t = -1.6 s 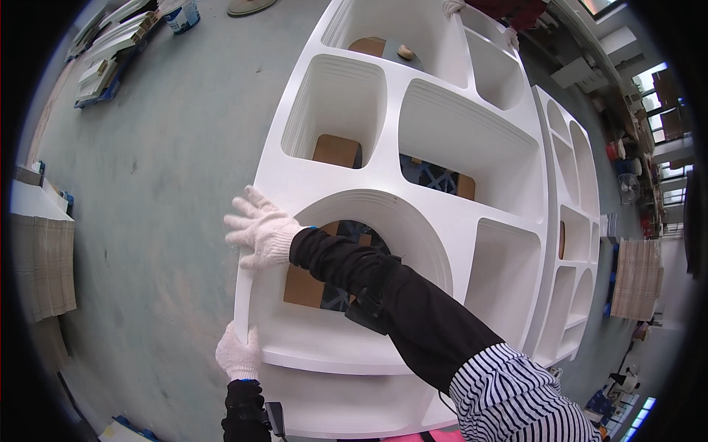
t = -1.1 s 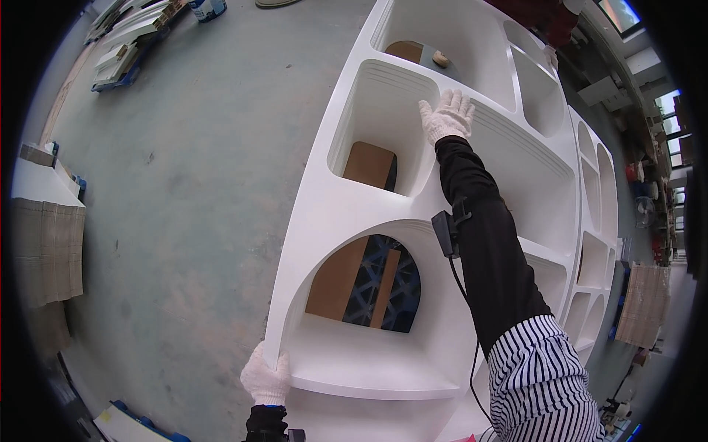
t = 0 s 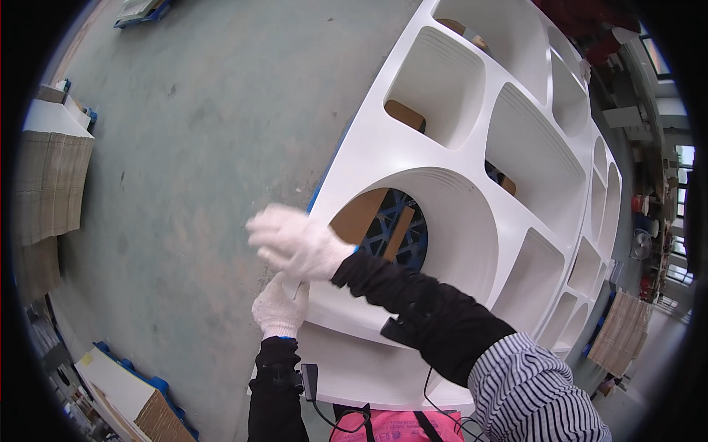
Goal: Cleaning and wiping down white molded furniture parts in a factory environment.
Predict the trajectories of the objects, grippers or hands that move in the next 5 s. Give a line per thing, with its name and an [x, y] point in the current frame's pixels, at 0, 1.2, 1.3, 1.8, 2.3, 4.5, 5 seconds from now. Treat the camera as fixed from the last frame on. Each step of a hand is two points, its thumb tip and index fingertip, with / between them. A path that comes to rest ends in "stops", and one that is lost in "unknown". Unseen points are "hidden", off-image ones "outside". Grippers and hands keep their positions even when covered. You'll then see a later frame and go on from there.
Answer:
left hand: [305, 284]/[289, 282] [245, 387]/[247, 383] [250, 400]/[251, 397] [215, 394]/[208, 386] [274, 344]/[247, 336] [268, 353]/[249, 343] [265, 351]/[244, 343]
right hand: [280, 236]/[276, 225] [256, 323]/[250, 297] [251, 350]/[244, 326] [261, 401]/[249, 392] [364, 394]/[381, 374] [412, 409]/[430, 390] [466, 301]/[494, 289]

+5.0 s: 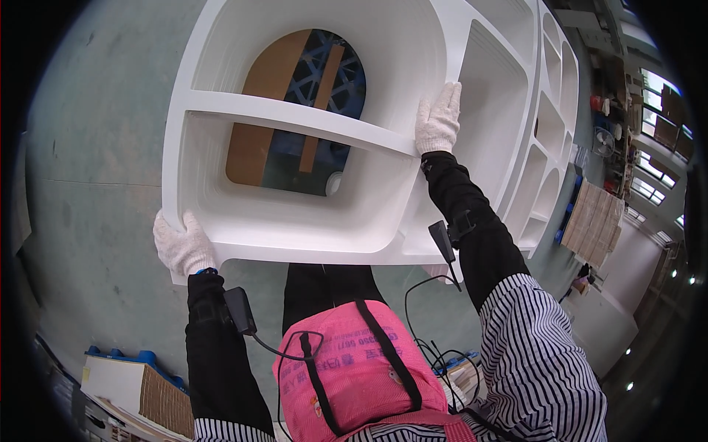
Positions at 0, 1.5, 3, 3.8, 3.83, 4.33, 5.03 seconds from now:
left hand: [185, 213]/[163, 211] [219, 210]/[187, 189] [325, 261]/[326, 234] stops
right hand: [423, 99]/[453, 83] [457, 278]/[465, 282] [450, 266]/[452, 257] [453, 267]/[454, 258] [454, 268]/[455, 257] [450, 267]/[453, 256] [470, 262]/[464, 260]

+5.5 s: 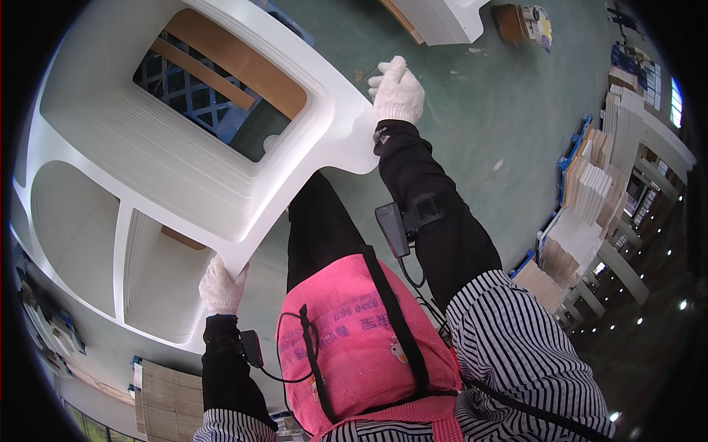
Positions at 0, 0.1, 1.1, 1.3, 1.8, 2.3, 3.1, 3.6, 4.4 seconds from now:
left hand: [246, 267]/[226, 255] [245, 266]/[225, 253] [250, 266]/[228, 254] [246, 263]/[226, 250] [241, 255]/[220, 247] stops
right hand: [399, 62]/[382, 72] [416, 73]/[402, 80] [335, 70]/[338, 69] [394, 124]/[389, 118] [342, 154]/[358, 121] [334, 148]/[347, 115] [346, 150]/[351, 118] stops

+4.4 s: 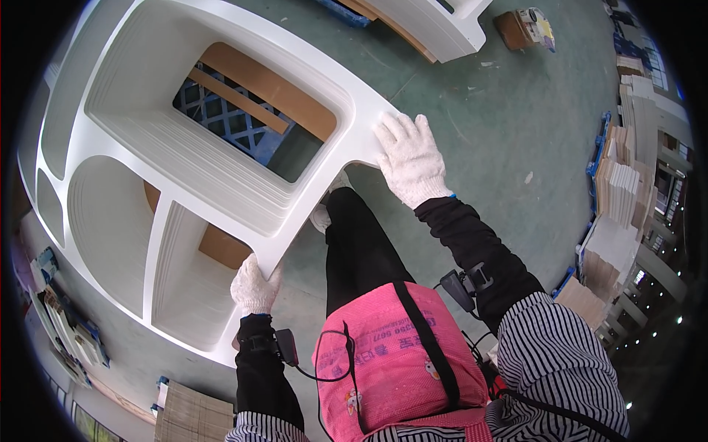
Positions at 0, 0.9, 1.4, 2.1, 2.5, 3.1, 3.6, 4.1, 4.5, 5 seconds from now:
left hand: [278, 265]/[260, 256] [281, 266]/[261, 256] [283, 268]/[262, 257] [282, 269]/[261, 258] [281, 268]/[262, 258] [280, 269]/[260, 258] [290, 246]/[254, 221] [375, 151]/[338, 120] [430, 93]/[406, 83] [554, 32]/[543, 32]
right hand: [380, 153]/[379, 125] [379, 124]/[384, 104] [377, 123]/[374, 105] [377, 126]/[373, 101] [379, 126]/[374, 100] [383, 128]/[373, 100] [445, 272]/[440, 268] [485, 256]/[479, 257] [551, 194]/[544, 189] [592, 150]/[589, 158]

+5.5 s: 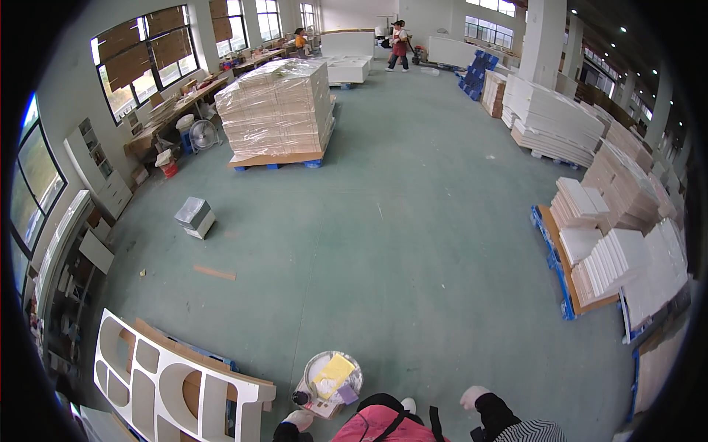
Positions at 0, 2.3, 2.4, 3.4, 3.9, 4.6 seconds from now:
left hand: [314, 417]/[312, 416] [192, 87]/[192, 90] [195, 86]/[194, 90] [201, 89]/[200, 90] [194, 99]/[193, 100] [212, 73]/[211, 74]
right hand: [467, 409]/[463, 405] [214, 126]/[216, 128] [218, 124]/[220, 127] [248, 104]/[249, 105] [236, 94]/[237, 94] [234, 91]/[234, 92]

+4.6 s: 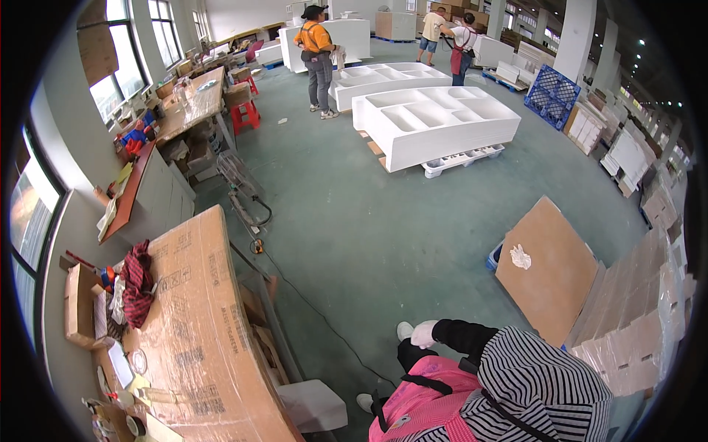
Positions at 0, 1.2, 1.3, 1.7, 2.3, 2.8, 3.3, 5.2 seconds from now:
off-white cloth rag: hidden hidden [317, 104] [322, 74] [304, 66] [313, 62] [332, 60] [425, 88]
left hand: [203, 416]/[190, 405] [316, 128]/[318, 127] [325, 111]/[327, 109] [323, 71]/[325, 69] [309, 61]/[308, 60] [304, 60]/[305, 60] [326, 64]/[331, 67] [442, 108]/[443, 106]
right hand: [417, 343]/[421, 346] [332, 100]/[328, 102] [337, 85]/[339, 94] [333, 65]/[333, 68] [308, 64]/[311, 67] [306, 53]/[308, 55] [337, 47]/[339, 49] [427, 81]/[426, 81]

